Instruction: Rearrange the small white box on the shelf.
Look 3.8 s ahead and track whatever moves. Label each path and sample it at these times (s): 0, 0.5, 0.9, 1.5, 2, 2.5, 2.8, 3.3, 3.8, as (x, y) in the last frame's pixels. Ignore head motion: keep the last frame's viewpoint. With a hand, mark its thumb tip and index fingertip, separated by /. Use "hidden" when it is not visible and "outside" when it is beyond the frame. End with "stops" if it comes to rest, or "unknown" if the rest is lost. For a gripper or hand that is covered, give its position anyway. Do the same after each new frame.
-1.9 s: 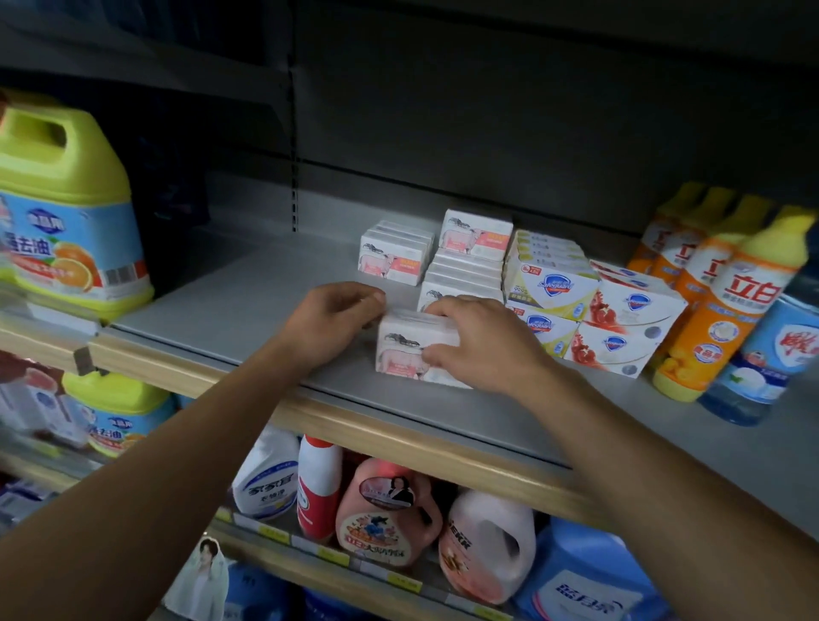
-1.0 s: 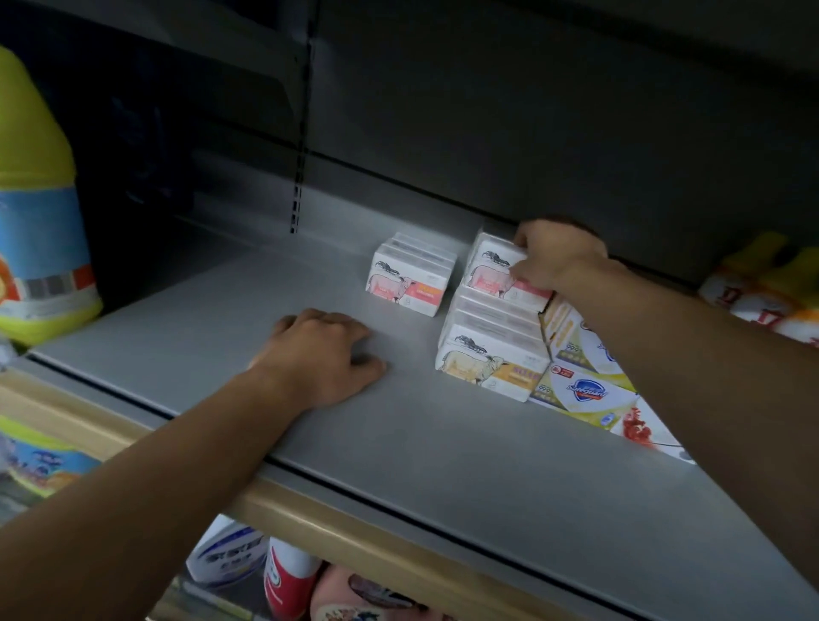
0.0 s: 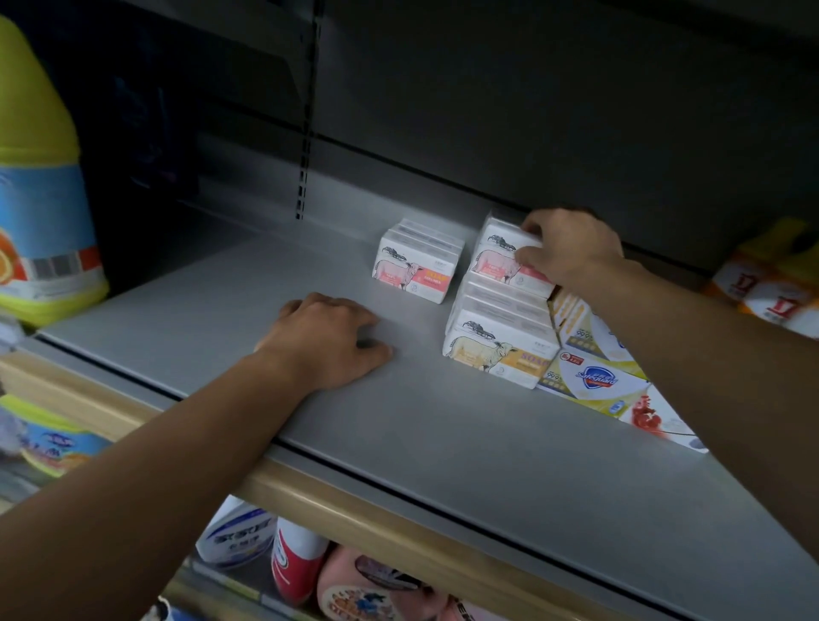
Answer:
white and pink soap box: (415, 268) (406, 267) (393, 248) (478, 392) (507, 392) (483, 392) (467, 390) (468, 402) (480, 367)
left hand: (390, 345)/(378, 319) (383, 340)/(372, 324) (378, 317)/(355, 283) (450, 347)/(450, 354) (482, 349)/(454, 389) (470, 406)/(476, 355) (461, 398)/(470, 378) (475, 416)/(454, 351) (487, 382)/(494, 327)
right hand: (518, 253)/(523, 234) (408, 274)/(431, 235) (401, 259)/(408, 221) (501, 459)/(520, 361) (580, 387)/(529, 427) (525, 432)/(540, 383) (517, 455)/(535, 402) (534, 423)/(541, 386) (605, 322)/(636, 275)

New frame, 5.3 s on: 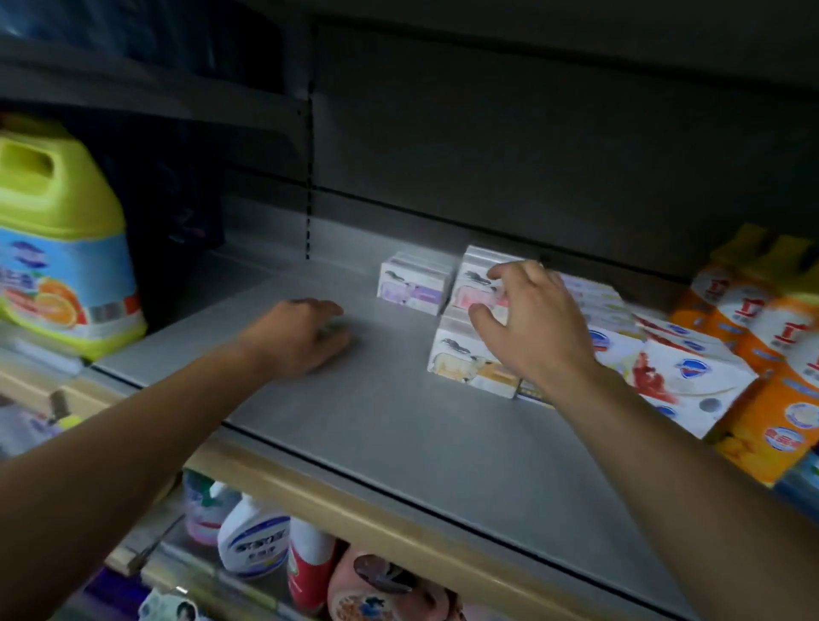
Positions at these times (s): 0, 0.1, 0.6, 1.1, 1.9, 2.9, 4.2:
white and purple soap box: (412, 286) (412, 286) (402, 287) (363, 282) (493, 418) (514, 428) (478, 364)
left hand: (344, 340)/(337, 313) (325, 352)/(316, 332) (322, 350)/(317, 340) (320, 349)/(313, 337) (455, 374)/(460, 400) (473, 394)/(452, 432) (442, 381)/(445, 341)
right hand: (477, 305)/(491, 276) (426, 297)/(434, 272) (385, 289)/(408, 260) (363, 288)/(371, 254) (505, 465)/(532, 370) (576, 408)/(566, 464) (493, 379)/(494, 320)

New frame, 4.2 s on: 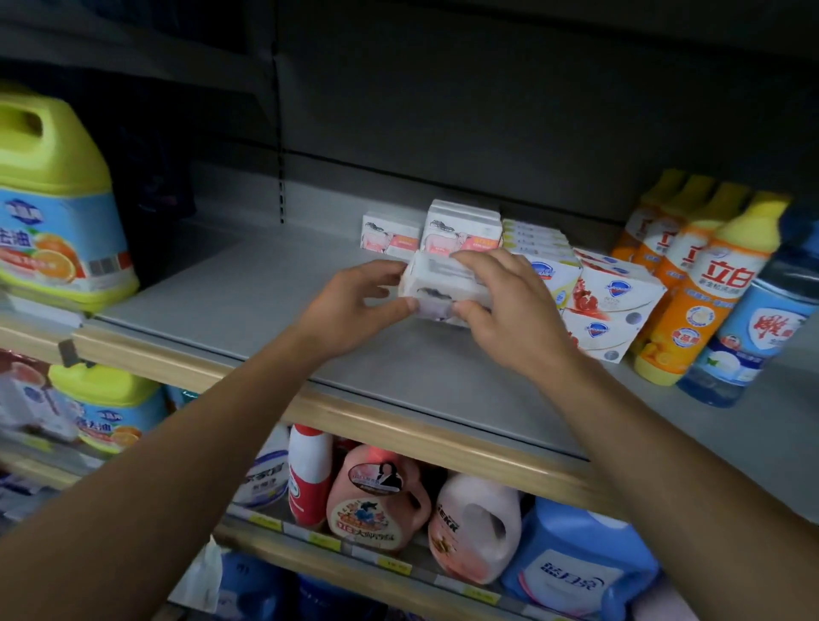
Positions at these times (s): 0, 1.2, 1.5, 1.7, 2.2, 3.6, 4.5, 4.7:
white and purple soap box: (444, 289) (446, 248) (446, 244) (445, 247) (448, 246) (460, 250) stops
white and pink soap box: (390, 237) (390, 237) (401, 237) (397, 240) (373, 228) (462, 321) (442, 335) (438, 339)
left hand: (415, 305)/(416, 274) (371, 250)/(362, 230) (402, 239)/(396, 213) (393, 241)/(389, 220) (364, 232)/(354, 209) (435, 302)/(427, 314) (422, 330)/(426, 307) (427, 327)/(428, 311)
right hand: (457, 302)/(456, 253) (443, 234)/(453, 207) (445, 233)/(453, 207) (444, 233)/(452, 207) (443, 234)/(455, 207) (509, 311)/(482, 335) (470, 358)/(466, 325) (447, 369)/(451, 326)

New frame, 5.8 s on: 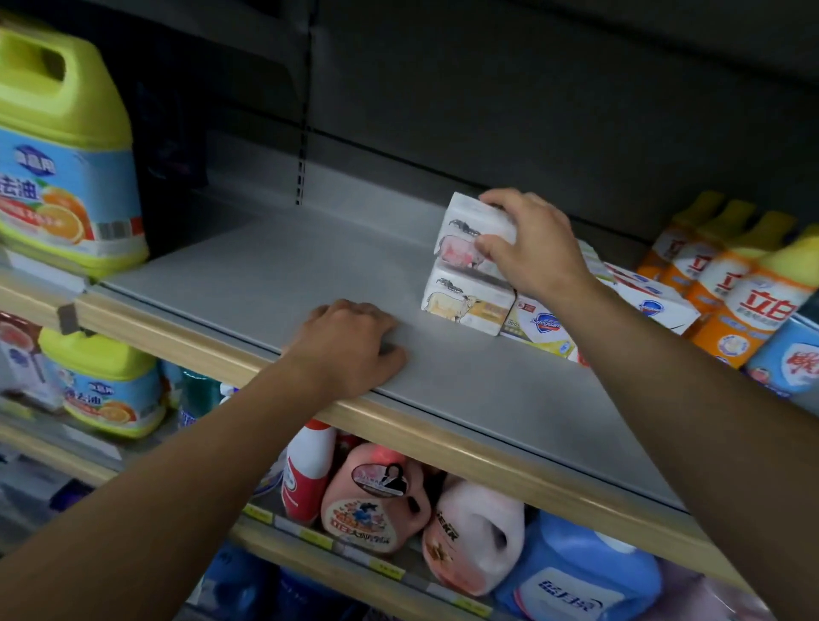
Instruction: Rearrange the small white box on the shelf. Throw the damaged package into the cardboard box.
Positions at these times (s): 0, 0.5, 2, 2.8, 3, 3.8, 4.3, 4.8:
white and pink soap box: (476, 238) (475, 254) hidden hidden (619, 307) hidden hidden hidden
torn yellow package with pink flap: hidden hidden outside (790, 443) (786, 459) (799, 475) outside outside
left hand: (403, 346)/(393, 326) (402, 346)/(394, 327) outside/(786, 485) outside outside outside outside outside
right hand: (478, 238)/(481, 197) (479, 248)/(482, 215) outside outside outside outside outside unknown

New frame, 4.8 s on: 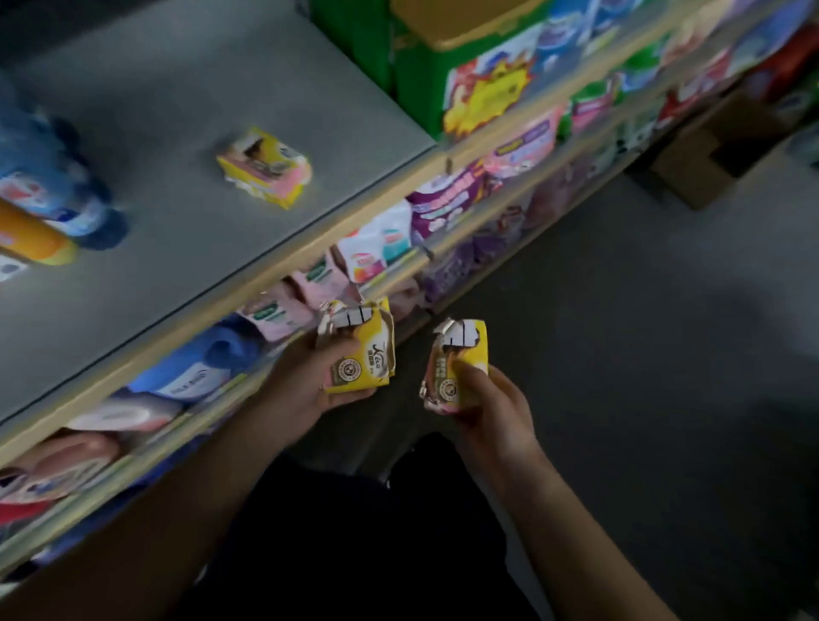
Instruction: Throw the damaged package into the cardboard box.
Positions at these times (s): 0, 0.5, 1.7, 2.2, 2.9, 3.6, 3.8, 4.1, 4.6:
torn yellow package with pink flap: (358, 346) (558, 326) outside outside outside (683, 183) (675, 190) (696, 173) (694, 176)
torn yellow package: (456, 365) (654, 379) outside outside outside (696, 168) (687, 179) (709, 162) (708, 163)
left hand: (361, 347)/(360, 330) (577, 321)/(576, 310) outside outside outside (702, 171)/(685, 176) (692, 180)/(678, 184) (714, 158)/(703, 163) outside
right hand: (454, 366)/(444, 365) (667, 383)/(657, 377) outside outside outside (712, 158)/(709, 159) (702, 169)/(700, 170) (727, 151)/(725, 149) outside

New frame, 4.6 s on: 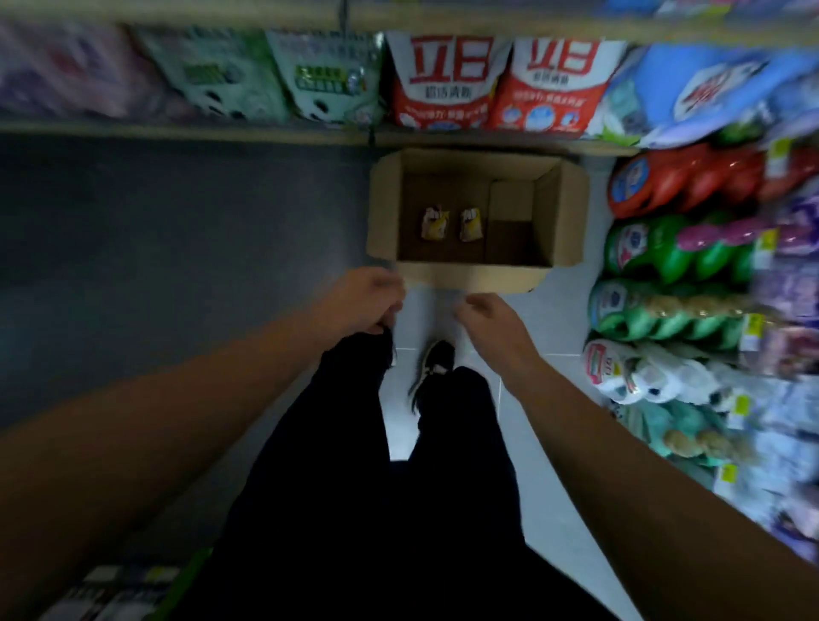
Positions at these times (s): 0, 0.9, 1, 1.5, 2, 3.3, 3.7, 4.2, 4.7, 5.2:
left hand: (402, 292)/(408, 293) outside/(1, 599) outside outside outside outside outside outside outside outside
right hand: (451, 303)/(459, 297) (36, 548)/(71, 505) outside/(23, 522) outside outside outside outside outside outside outside

